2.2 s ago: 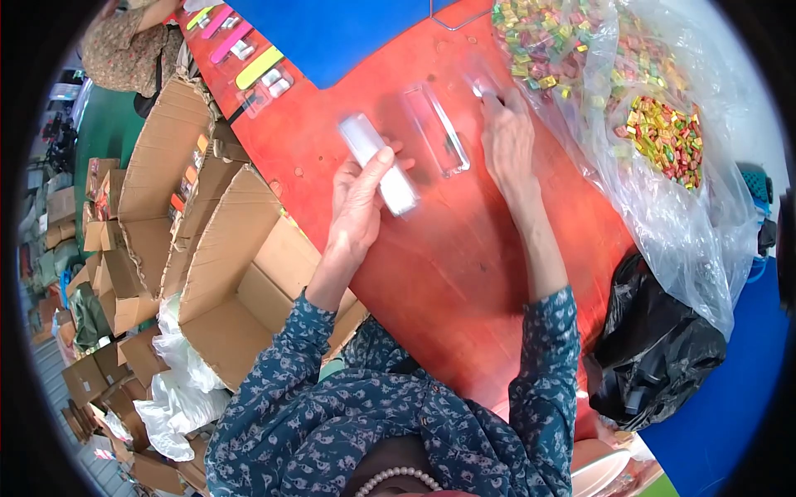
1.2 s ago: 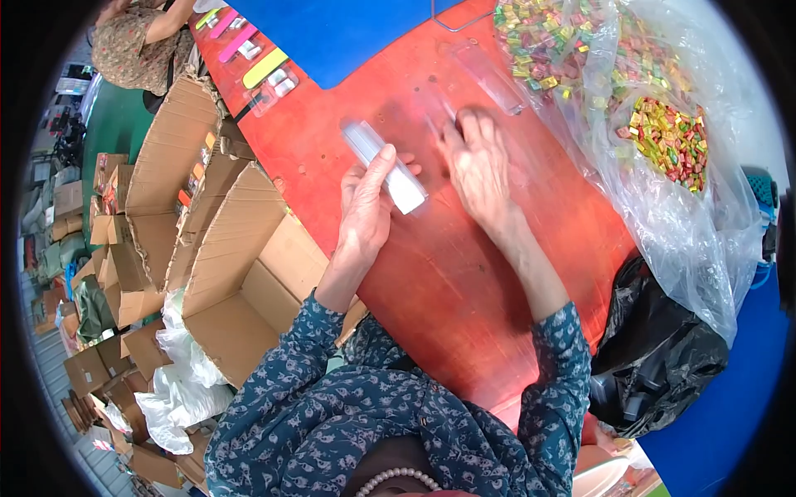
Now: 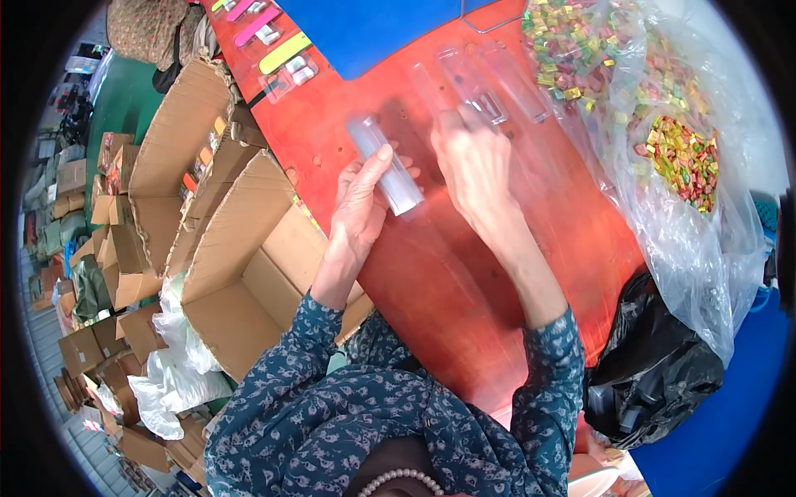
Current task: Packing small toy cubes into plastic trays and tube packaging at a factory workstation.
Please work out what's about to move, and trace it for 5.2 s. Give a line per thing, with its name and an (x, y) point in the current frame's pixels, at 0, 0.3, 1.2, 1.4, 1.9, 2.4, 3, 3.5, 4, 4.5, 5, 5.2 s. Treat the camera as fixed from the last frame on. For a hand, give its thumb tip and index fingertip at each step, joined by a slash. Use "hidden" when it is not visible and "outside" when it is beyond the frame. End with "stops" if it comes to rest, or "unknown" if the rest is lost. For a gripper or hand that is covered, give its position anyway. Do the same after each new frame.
stack of clear plastic trays: (386, 164) (392, 170) (360, 177) (358, 180) (339, 189) (334, 208) (470, 229) (472, 242) (481, 243) (469, 238) (466, 243) (450, 231)
clear plastic tray: hidden hidden hidden hidden (359, 158) (378, 158) stops
left hand: (386, 147)/(397, 147) (396, 154)/(404, 149) (359, 161)/(370, 153) (368, 174)/(375, 163) (341, 176)/(345, 165) (335, 202)/(344, 186) (481, 223)/(487, 211) (484, 235)/(492, 223) (493, 235)/(496, 230) (482, 232)/(488, 222) (477, 237)/(486, 222) (461, 222)/(470, 211)
right hand: (446, 138)/(449, 136) (410, 176)/(420, 176) (399, 177)/(419, 182) (376, 210)/(381, 197) (378, 190)/(382, 187) (352, 233)/(359, 222) (487, 245)/(478, 246) (570, 202)/(569, 197) (495, 259)/(489, 266) (522, 233)/(535, 237) (484, 264)/(474, 274) (515, 252)/(519, 252)

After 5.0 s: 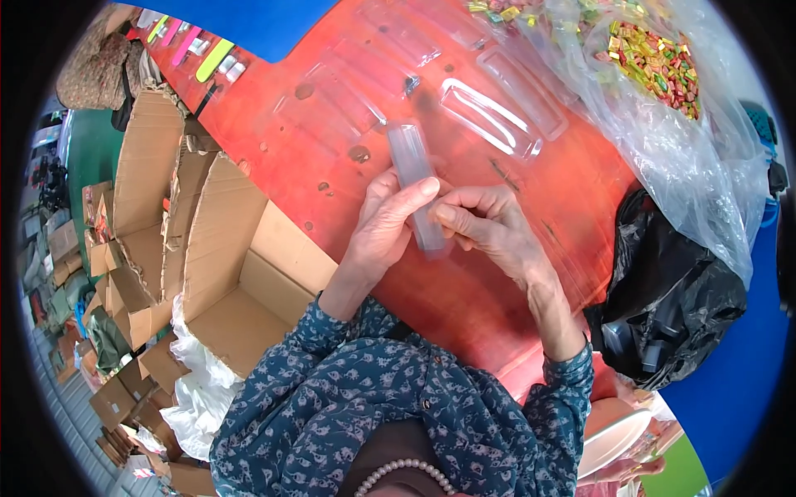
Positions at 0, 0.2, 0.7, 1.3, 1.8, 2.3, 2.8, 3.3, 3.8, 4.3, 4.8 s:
stack of clear plastic trays: (418, 189) (402, 182) (411, 183) (381, 205) (381, 211) (332, 221) (376, 222) (426, 241) (448, 255) (458, 264) (479, 261)
clear plastic tray: hidden hidden hidden hidden hidden (390, 187) (418, 186) stops
clear plastic tray: hidden hidden hidden hidden hidden hidden hidden (580, 196) (591, 162) (593, 170) (593, 170)
black plastic bag of trays: (670, 294) (670, 294) (670, 294) (670, 294) (670, 294) (670, 294) (670, 294) (670, 294) (670, 294) (672, 305) (678, 316)
left hand: (427, 179)/(439, 163) (408, 168)/(422, 157) (422, 173)/(429, 158) (387, 194)/(397, 176) (386, 209)/(402, 185) (331, 213)/(346, 190) (389, 230)/(395, 192) (430, 230)/(450, 215) (444, 236)/(466, 225) (461, 247)/(476, 234) (493, 260)/(500, 236)
right hand: (440, 206)/(434, 220) (475, 187)/(481, 187) (439, 202)/(453, 191) (464, 210)/(461, 206) (406, 253)/(405, 248) (433, 246)/(425, 236) (395, 272)/(402, 262) (576, 241)/(578, 235) (588, 212)/(597, 200) (621, 227)/(637, 216) (606, 238)/(617, 226)

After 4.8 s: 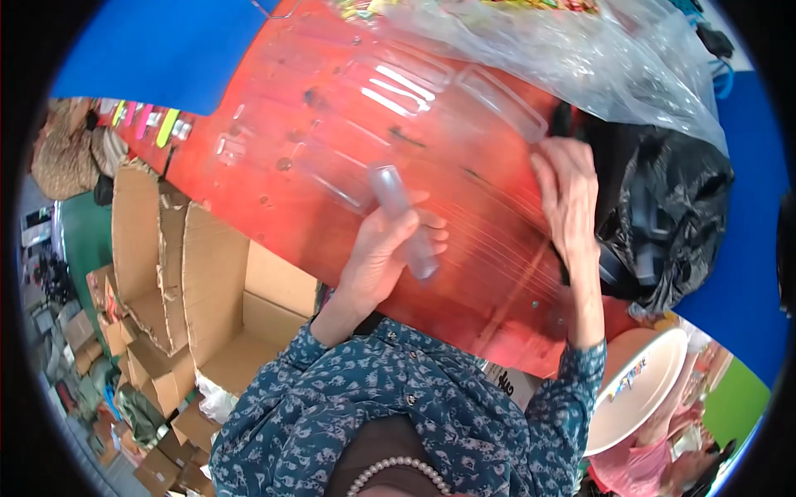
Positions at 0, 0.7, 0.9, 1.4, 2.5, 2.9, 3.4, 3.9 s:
stack of clear plastic trays: (403, 221) (380, 208) (383, 204) (374, 204) (393, 224) (401, 224) (404, 214) (394, 221)
left hand: (409, 212)/(423, 195) (380, 210)/(398, 182) (389, 210)/(392, 180) (366, 206)/(378, 182) (399, 223)/(403, 194) (407, 222)/(413, 194) (412, 209)/(415, 185) (406, 225)/(406, 202)
right hand: (539, 162)/(544, 145) (401, 248)/(392, 240) (403, 248)/(401, 240) (397, 237)/(390, 234) (496, 142)/(498, 120) (504, 154)/(506, 133) (418, 240)/(416, 230) (421, 244)/(422, 235)

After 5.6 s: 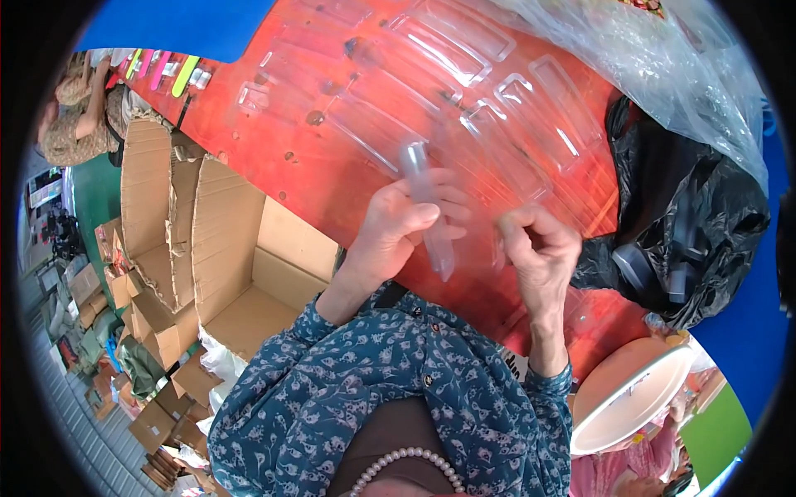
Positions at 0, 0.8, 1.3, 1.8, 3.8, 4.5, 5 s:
clear plastic tray: (488, 211) (494, 175) (494, 175) (494, 175) hidden hidden hidden
clear bag of colorful cubes: (659, 43) (659, 43) (659, 43) (659, 43) (659, 43) (659, 43) outside
left hand: (433, 208)/(449, 176) (442, 222)/(445, 177) (445, 240)/(453, 188) (443, 259)/(451, 192) (642, 255)/(687, 217) (655, 247)/(681, 211) outside
right hand: (499, 225)/(499, 229) (458, 259)/(466, 237) (453, 260)/(453, 257) (450, 268)/(452, 267) (713, 231)/(713, 229) (719, 235)/(724, 229) outside

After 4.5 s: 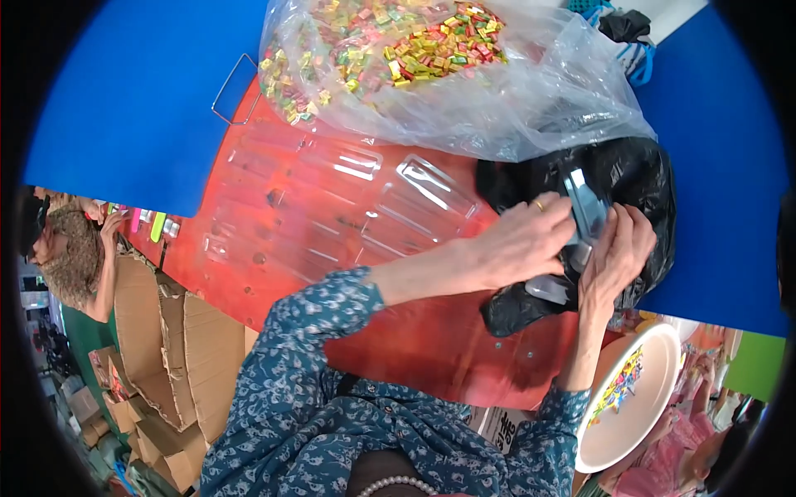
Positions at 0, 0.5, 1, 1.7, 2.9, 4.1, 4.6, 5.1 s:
clear plastic tray: (438, 186) (438, 186) (438, 186) (438, 186) hidden (426, 155) (407, 150) (404, 125)
clear bag of colorful cubes: (435, 62) (436, 56) (427, 56) (402, 59) (414, 90) (438, 3) stops
handful of colorful toy cubes: hidden hidden hidden hidden hidden (326, 101) (333, 140) (365, 161)
left hand: (555, 263)/(564, 219) (387, 60)/(385, 55) (296, 61)/(300, 49) (401, 40)/(388, 30) (327, 28)/(346, 23) (306, 80)/(330, 80) (316, 115)/(343, 118) (353, 134)/(375, 139)
right hand: (615, 212)/(618, 203) (431, 59)/(434, 59) (333, 75)/(329, 49) (421, 26)/(435, 26) (377, 135)/(369, 125) (403, 170)/(405, 150) (392, 166)/(392, 144) (369, 126)/(370, 122)

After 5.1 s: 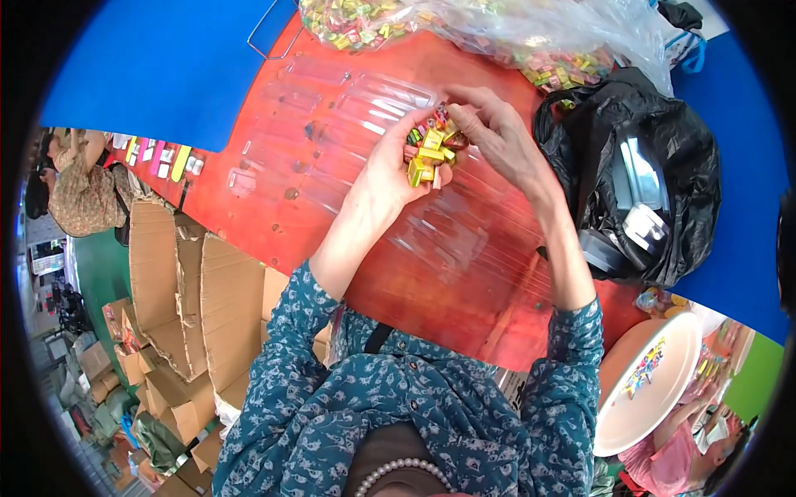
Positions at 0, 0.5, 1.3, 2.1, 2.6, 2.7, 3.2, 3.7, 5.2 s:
clear plastic tray: (488, 115) (490, 82) stops
handful of colorful toy cubes: (432, 149) (424, 134) (394, 125) (403, 115) (424, 111) (428, 112) (434, 111) (435, 106) (460, 120)
red toy cube: hidden (502, 77) (504, 77) (513, 48) (513, 48) (513, 48) (513, 48) (513, 48) hidden
yellow toy cube: hidden (479, 111) (479, 111) (498, 69) (500, 47) (500, 47) (500, 47) (500, 47) hidden
red toy cube: hidden (463, 107) (473, 90) (473, 90) (473, 90) (473, 90) hidden hidden hidden
yellow toy cube: hidden hidden (415, 108) (425, 95) (447, 93) (452, 96) (462, 81) (530, 76) hidden
red toy cube: hidden hidden (386, 95) (396, 82) (417, 81) (423, 83) (432, 79) (433, 73) (479, 57)
left hand: (420, 110)/(447, 122) (410, 91)/(448, 100) (375, 84)/(414, 85) (384, 75)/(423, 75) (402, 66)/(447, 72) (409, 65)/(455, 73) (417, 63)/(460, 72) (419, 54)/(472, 64) (444, 62)/(490, 74)
right hand: (449, 117)/(447, 102) (502, 84)/(495, 79) (504, 81)/(501, 73) (506, 71)/(496, 63) (502, 58)/(496, 50) (479, 54)/(470, 47) (465, 76)/(460, 65) (537, 59)/(543, 63) (493, 70)/(491, 60)

